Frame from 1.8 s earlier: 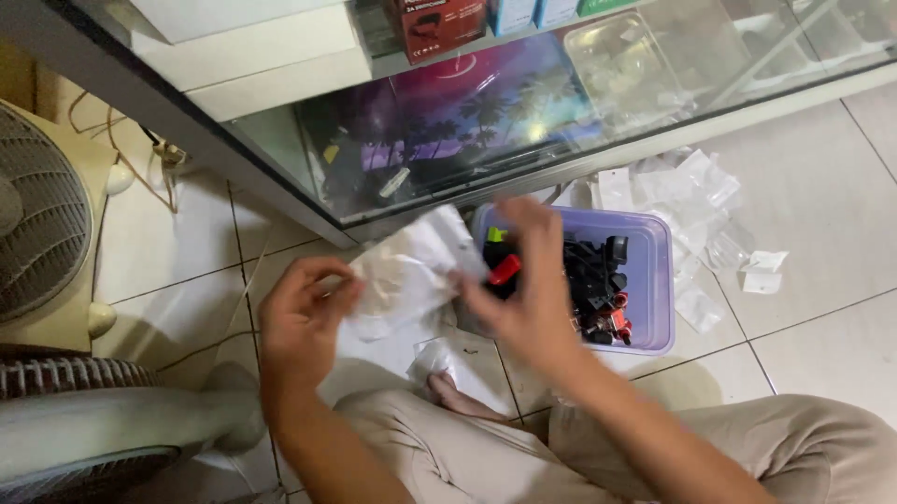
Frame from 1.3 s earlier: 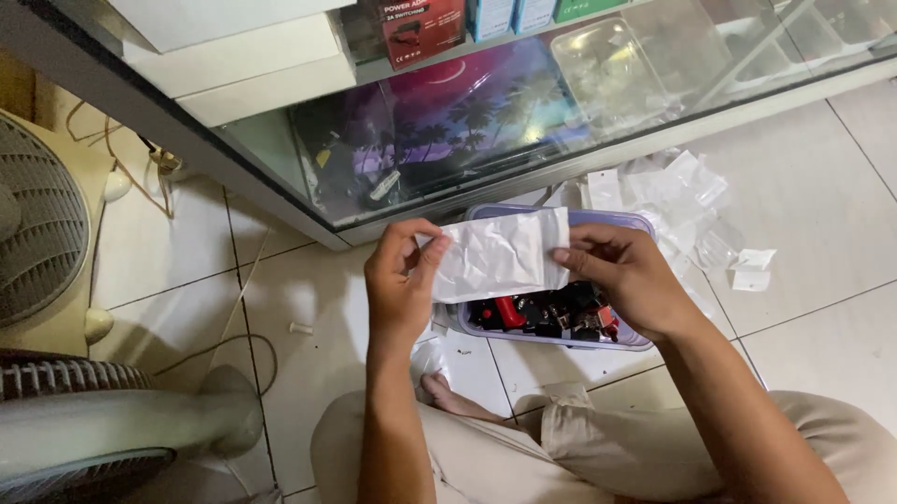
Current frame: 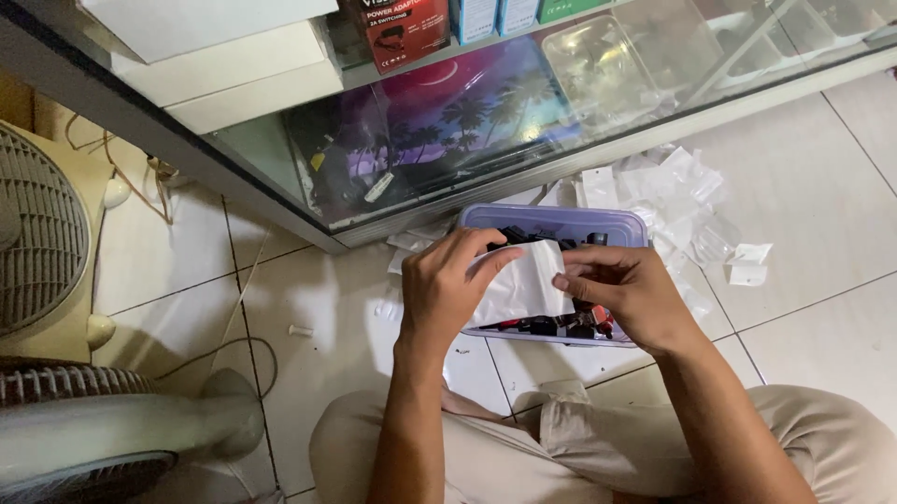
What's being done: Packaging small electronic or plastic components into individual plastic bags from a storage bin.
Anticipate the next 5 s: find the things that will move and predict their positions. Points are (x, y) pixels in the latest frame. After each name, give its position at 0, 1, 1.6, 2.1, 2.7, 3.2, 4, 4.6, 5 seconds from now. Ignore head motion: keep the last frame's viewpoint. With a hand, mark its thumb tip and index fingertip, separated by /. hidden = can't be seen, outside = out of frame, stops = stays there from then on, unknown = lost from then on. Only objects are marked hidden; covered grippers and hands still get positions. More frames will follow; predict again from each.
white and clear plastic zip bag: (516, 284) (576, 250) (541, 247) (536, 247) (553, 237) (547, 244) (559, 257) (553, 271) (569, 268)
left hand: (521, 252)/(504, 242) (576, 261)/(567, 244) (583, 266)/(572, 269) (577, 275)/(562, 275) (569, 275)/(570, 264) (553, 275)/(549, 263) (556, 275)/(540, 302) (536, 273)/(546, 257) (562, 273)/(577, 226)
right hand: (557, 293)/(549, 267) (582, 271)/(582, 260) (575, 282)/(570, 269) (573, 284)/(562, 279) (573, 285)/(573, 280) (562, 284)/(567, 282) (584, 279)/(591, 276) (565, 311)/(568, 299) (575, 295)/(566, 286)

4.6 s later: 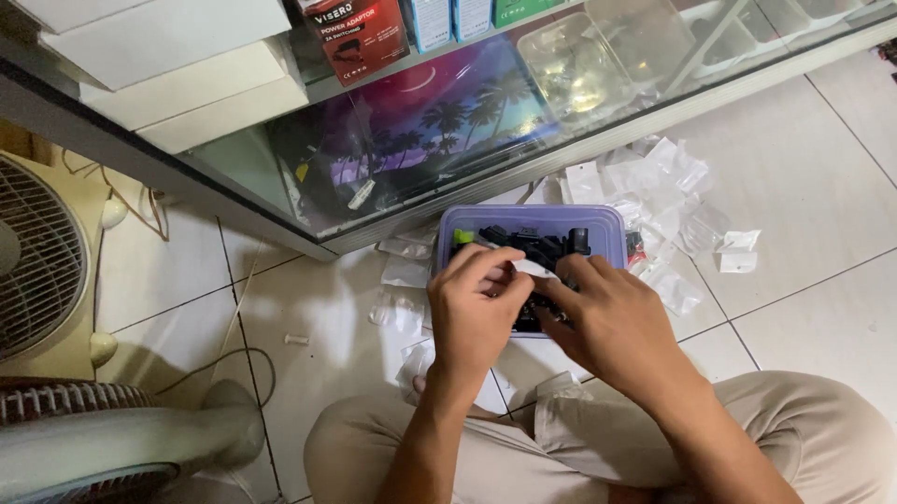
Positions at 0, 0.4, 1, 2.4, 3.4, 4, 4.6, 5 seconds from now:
white and clear plastic zip bag: (530, 267) (541, 264) (527, 270) (481, 258) (426, 252) (426, 253) (431, 253) (433, 253)
black and red plastic clamp: (472, 267) (472, 267) (472, 267) (472, 267) (472, 267) (472, 267) (475, 269) (495, 244)
left hand: (513, 270)/(520, 254) (532, 269)/(544, 222) (544, 308)/(524, 218) (506, 291)/(481, 215) (464, 276)/(415, 203) (463, 279)/(416, 204) (467, 280)/(421, 203) (470, 280)/(425, 202)
right hand: (545, 306)/(548, 294) (550, 290)/(541, 281) (573, 315)/(532, 300) (564, 290)/(541, 258) (571, 241)/(563, 230) (596, 265)/(575, 243) (500, 279)/(479, 261) (508, 242)/(502, 226)

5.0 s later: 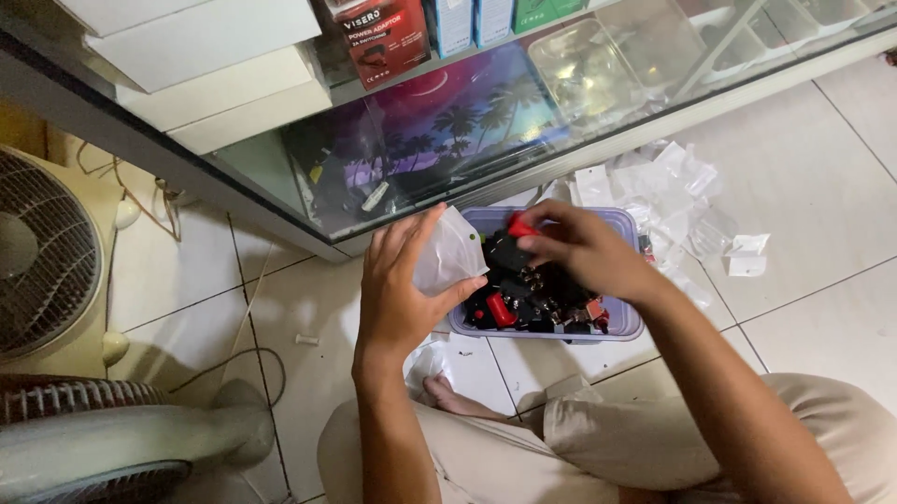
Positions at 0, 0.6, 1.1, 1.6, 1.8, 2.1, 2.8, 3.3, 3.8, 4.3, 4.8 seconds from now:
white and clear plastic zip bag: (450, 253) (512, 273) (528, 286) (541, 292) (543, 289) (545, 288) (545, 287) (536, 296) stops
black and red plastic clamp: (512, 245) (584, 269) (588, 267) (588, 279) (587, 278) (596, 279) (594, 254) (580, 272) (572, 275) (576, 287) (570, 280)
left hand: (486, 281)/(442, 203) (539, 309)/(516, 226) (547, 321)/(534, 242) (564, 326)/(558, 244) (567, 320)/(561, 244) (565, 320)/(558, 243) (567, 311)/(553, 235) (567, 321)/(556, 250) (559, 318)/(549, 247) (566, 324)/(565, 251) (558, 316)/(550, 243)
right hand: (522, 243)/(516, 228) (595, 280)/(591, 256) (609, 287)/(607, 276) (594, 300)/(592, 259) (594, 297)/(593, 262) (600, 292)/(606, 265) (583, 272)/(623, 251) (590, 290)/(585, 237) (579, 290)/(577, 246) (594, 290)/(583, 262) (570, 306)/(573, 251)

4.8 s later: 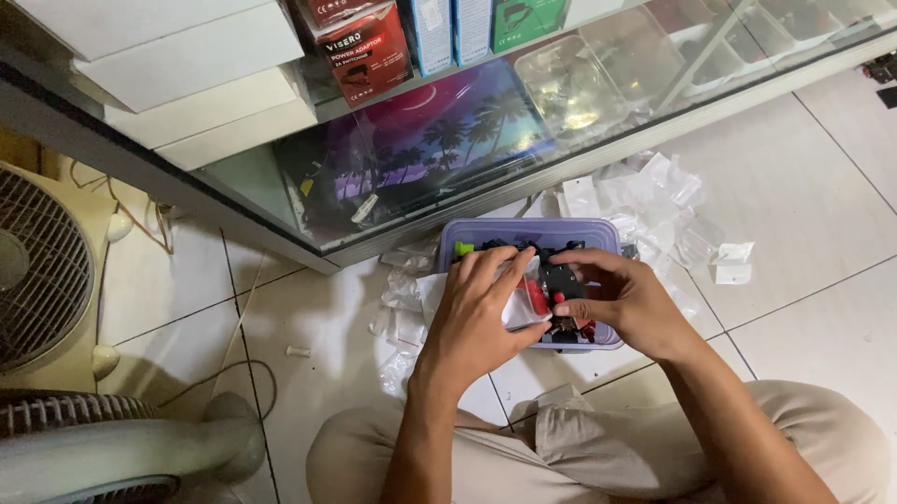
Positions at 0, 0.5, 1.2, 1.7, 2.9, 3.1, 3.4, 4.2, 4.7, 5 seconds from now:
white and clear plastic zip bag: (519, 304) (516, 303) (523, 315) (524, 312) (505, 232) (512, 227) (508, 227) (505, 236) (527, 220) (500, 230)
black and red plastic clamp: (552, 288) (548, 286) (558, 306) (553, 294) (554, 270) (553, 269) (557, 264) (554, 280) (554, 283) (548, 301)
left hand: (543, 324)/(534, 253) (539, 320)/(528, 249) (560, 339)/(559, 264) (554, 330)/(550, 261) (555, 289)/(525, 297) (535, 284)/(529, 297) (545, 286)/(542, 298) (546, 305)/(539, 322) (555, 326)/(544, 338) (530, 273)/(534, 255)
right hand: (555, 314)/(558, 260) (562, 305)/(559, 258) (569, 312)/(565, 276) (571, 289)/(558, 279) (564, 279)/(560, 246) (566, 281)/(568, 251) (568, 276)/(581, 254) (556, 321)/(560, 281) (562, 313)/(567, 278) (551, 322)/(558, 297)

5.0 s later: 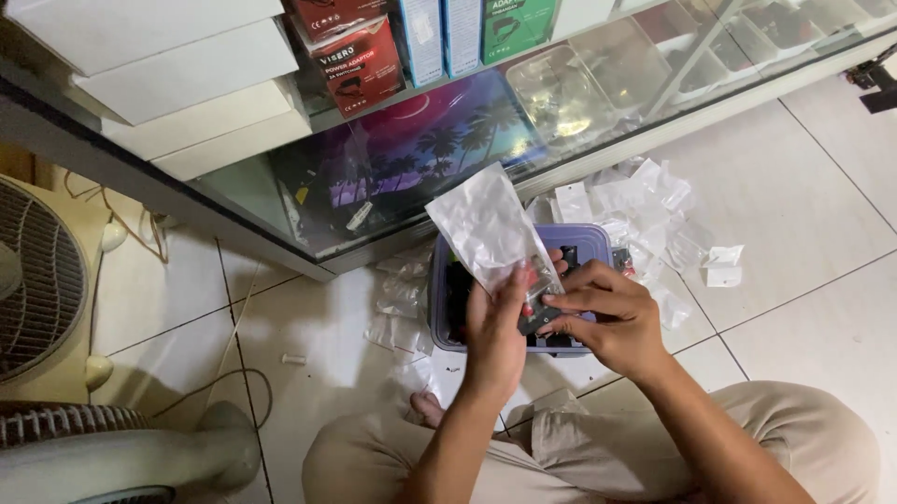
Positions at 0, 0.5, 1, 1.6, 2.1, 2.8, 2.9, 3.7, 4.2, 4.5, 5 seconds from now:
white and clear plastic zip bag: (491, 234) (512, 222) (529, 224) (541, 220) (531, 222) (565, 228) (564, 228) (535, 216) (557, 223) (554, 221) (549, 208)
black and red plastic clamp: (538, 302) (531, 288) (540, 283) (553, 281) (541, 274) (536, 275) (536, 275) (531, 269) (532, 266) (533, 265) (542, 259)
left hand: (520, 276)/(524, 257) (535, 275)/(533, 279) (535, 321)/(519, 246) (550, 317)/(536, 254) (544, 310)/(521, 249) (531, 297)/(517, 272) (533, 294)/(517, 273) (531, 287)/(531, 257) (529, 289)/(516, 271) (531, 288)/(524, 253) (513, 280)/(516, 251)
right hand: (541, 323)/(548, 299) (545, 310)/(553, 278) (539, 312)/(545, 272) (548, 311)/(565, 273) (554, 294)/(557, 285) (540, 305)/(550, 310) (540, 302)/(550, 308) (548, 280)/(556, 279) (535, 288)/(542, 295) (539, 290)/(544, 298) (539, 281)/(553, 250)

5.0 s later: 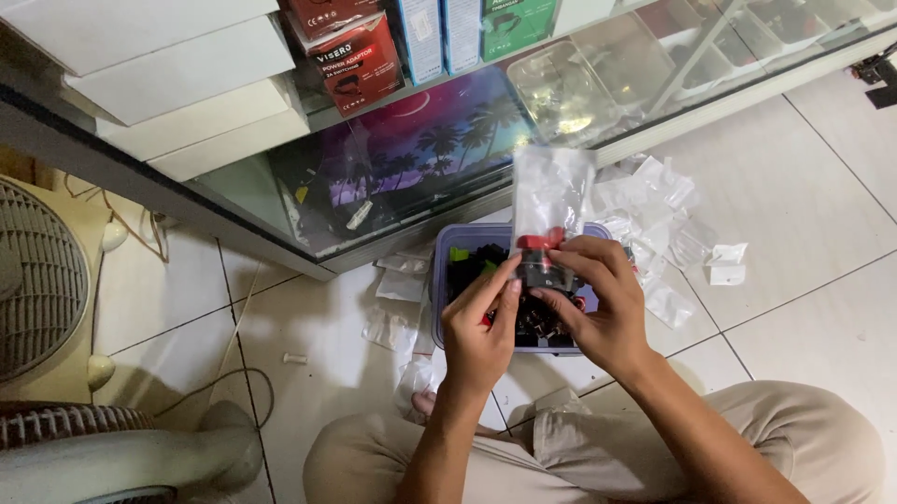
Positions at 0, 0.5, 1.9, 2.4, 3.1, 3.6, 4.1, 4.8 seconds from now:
white and clear plastic zip bag: (549, 207) (545, 212) (509, 280) (511, 281) (529, 288) (543, 292) (534, 266) (533, 284)
black and red plastic clamp: (542, 259) (541, 256) (506, 269) (494, 267) (513, 280) (522, 287) (517, 270) (515, 290)
left hand: (513, 281)/(517, 251) (515, 276)/(520, 271) (500, 269)/(496, 260) (519, 288)/(503, 263) (464, 261)/(474, 265) (491, 269)/(502, 270) (501, 288)/(476, 249) (500, 323)/(490, 263)
right hand: (540, 282)/(554, 250) (538, 279)/(560, 258) (540, 294)/(554, 291) (542, 295)/(558, 277) (557, 298)/(555, 243) (571, 290)/(575, 244) (544, 293)/(551, 277) (548, 302)/(552, 262)

